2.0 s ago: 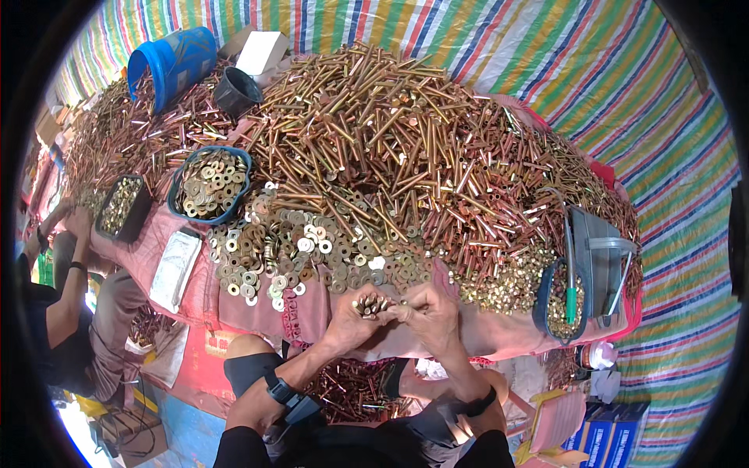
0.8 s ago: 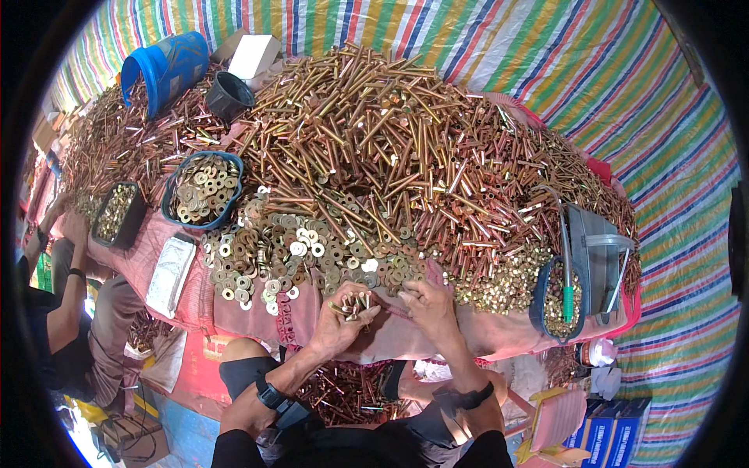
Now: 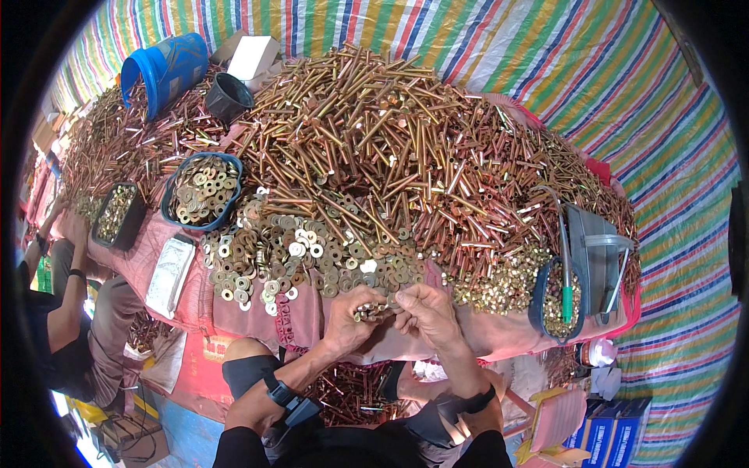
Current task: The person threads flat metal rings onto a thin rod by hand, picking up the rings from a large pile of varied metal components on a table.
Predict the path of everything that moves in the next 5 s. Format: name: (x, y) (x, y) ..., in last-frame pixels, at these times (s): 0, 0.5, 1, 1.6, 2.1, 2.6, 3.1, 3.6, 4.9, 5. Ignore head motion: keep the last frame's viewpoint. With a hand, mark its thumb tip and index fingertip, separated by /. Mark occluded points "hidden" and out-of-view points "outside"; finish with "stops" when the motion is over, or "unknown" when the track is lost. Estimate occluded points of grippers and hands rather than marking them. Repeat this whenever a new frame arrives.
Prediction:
bunch of brass-coloured bolts: (370, 311) (368, 316) (369, 319) (367, 317) (367, 317) (363, 319) (362, 319) stops
right hand: (401, 295)/(395, 300) (422, 249)/(424, 250) (419, 221)/(426, 222) (418, 277)/(420, 278) (405, 286)/(411, 280) (393, 303)/(395, 285) (424, 259)/(426, 254) (426, 264)/(421, 258) (380, 317)/(388, 307) (378, 320)/(388, 311)

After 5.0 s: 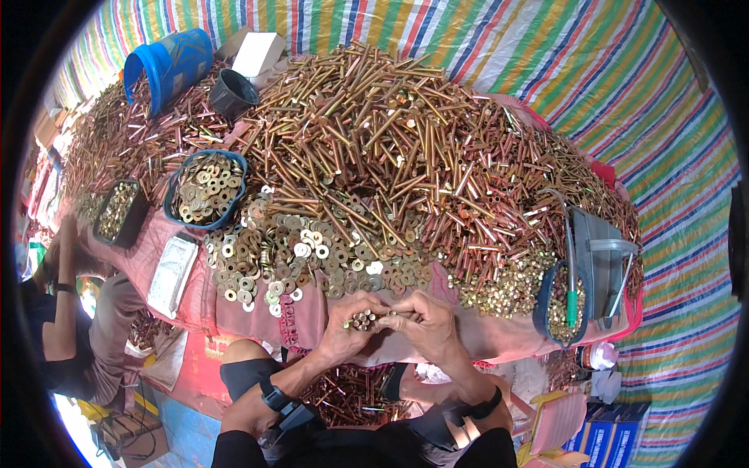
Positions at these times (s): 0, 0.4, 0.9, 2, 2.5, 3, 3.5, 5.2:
left hand: (389, 325)/(387, 310) (388, 325)/(384, 312) (393, 314)/(391, 299) (386, 320)/(384, 313) (389, 313)/(388, 295) (392, 317)/(392, 308) stops
right hand: (383, 323)/(394, 314) (383, 323)/(391, 309) (419, 292)/(419, 293) (441, 259)/(438, 260) (433, 282)/(432, 282) (436, 256)/(436, 236) (434, 240)/(424, 219) (434, 279)/(439, 276)

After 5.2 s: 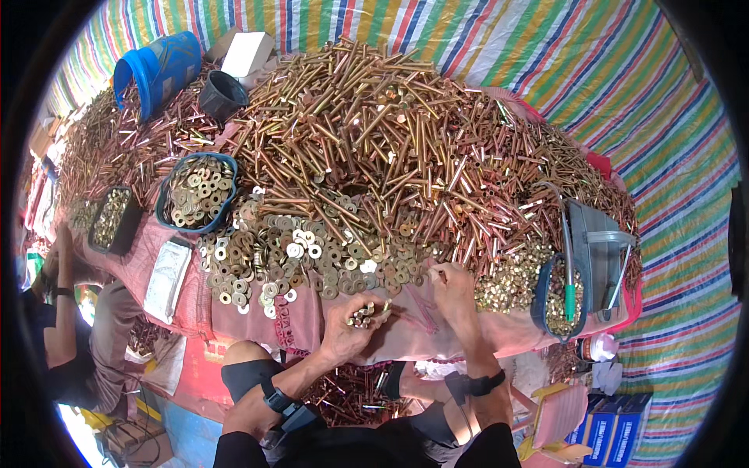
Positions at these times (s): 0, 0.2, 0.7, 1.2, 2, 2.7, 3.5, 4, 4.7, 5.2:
right hand: (429, 272)/(434, 268) (429, 277)/(425, 281) (402, 289)/(402, 292) (433, 260)/(414, 256) (431, 273)/(433, 264) (426, 259)/(426, 255) (429, 272)/(419, 261) (407, 306)/(401, 293) (393, 307)/(393, 294) (393, 312)/(391, 299)

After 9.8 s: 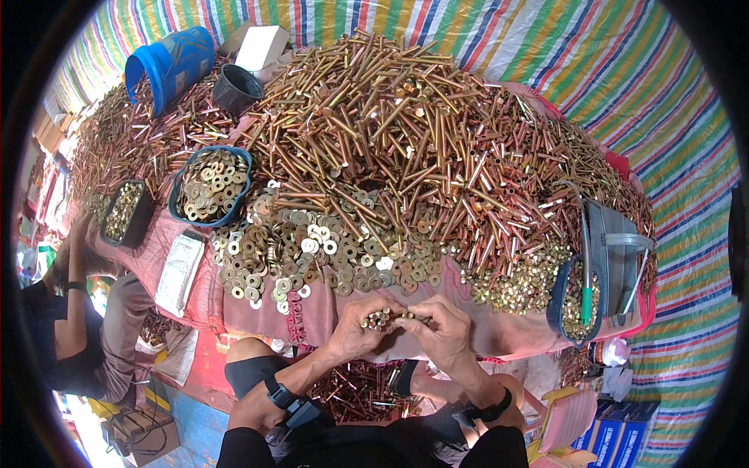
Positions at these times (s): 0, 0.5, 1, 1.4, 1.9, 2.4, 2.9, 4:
left hand: (398, 323)/(401, 311) (397, 323)/(401, 311) (394, 325)/(400, 310) (395, 322)/(401, 311) (395, 323)/(400, 312) (402, 310)/(405, 291) (412, 308)/(411, 290) (397, 313)/(401, 295)
right hand: (403, 320)/(410, 307) (401, 323)/(409, 308) (398, 324)/(408, 306) (397, 328)/(412, 310) (396, 331)/(411, 313) (418, 316)/(418, 313) (432, 266)/(435, 263) (445, 242)/(447, 232)

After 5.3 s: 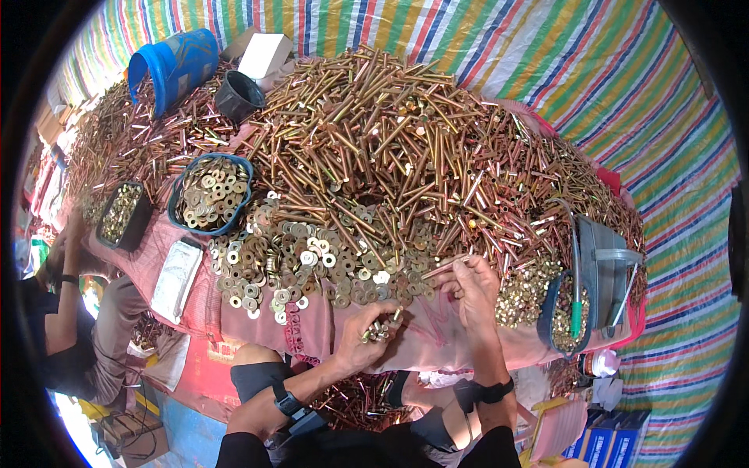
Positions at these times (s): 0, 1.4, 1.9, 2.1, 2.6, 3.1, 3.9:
right hand: (456, 264)/(453, 261) (440, 271)/(445, 272) (440, 270)/(444, 270) (428, 289)/(427, 284) (408, 319)/(404, 308) (407, 322)/(403, 313) (401, 326)/(398, 313)

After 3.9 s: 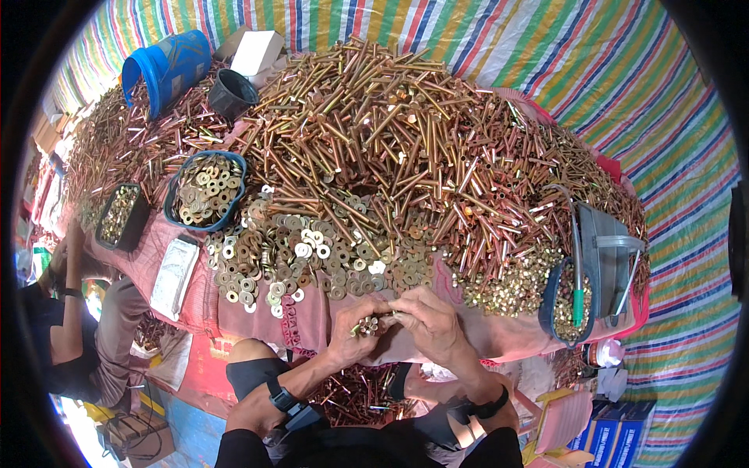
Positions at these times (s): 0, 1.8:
bunch of brass-coloured bolts: (366, 325) (355, 304)
left hand: (390, 320)/(390, 308) (382, 299)/(376, 292)

